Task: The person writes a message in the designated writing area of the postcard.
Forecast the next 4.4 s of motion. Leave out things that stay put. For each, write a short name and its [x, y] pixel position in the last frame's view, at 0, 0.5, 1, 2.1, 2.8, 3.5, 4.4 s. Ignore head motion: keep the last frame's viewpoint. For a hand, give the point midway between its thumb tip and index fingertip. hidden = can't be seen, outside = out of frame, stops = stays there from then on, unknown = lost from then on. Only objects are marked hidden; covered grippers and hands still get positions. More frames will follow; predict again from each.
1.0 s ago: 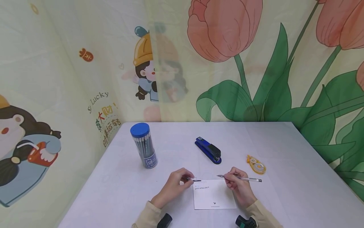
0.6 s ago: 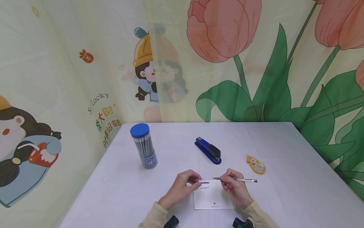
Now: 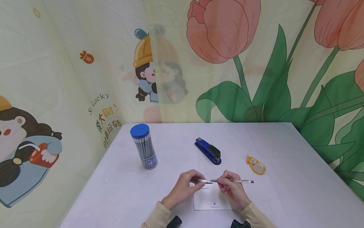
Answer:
clear pen with black grip: [232, 181] [229, 182] [226, 183] [222, 181] [219, 178] [220, 177] [229, 177]
pen cap with black clip: [205, 182] [207, 182] [207, 183] [204, 181] [203, 180] [205, 182] [218, 186]
right hand: [219, 181] [216, 182] [214, 183] [213, 181] [216, 178] [217, 176] [226, 177]

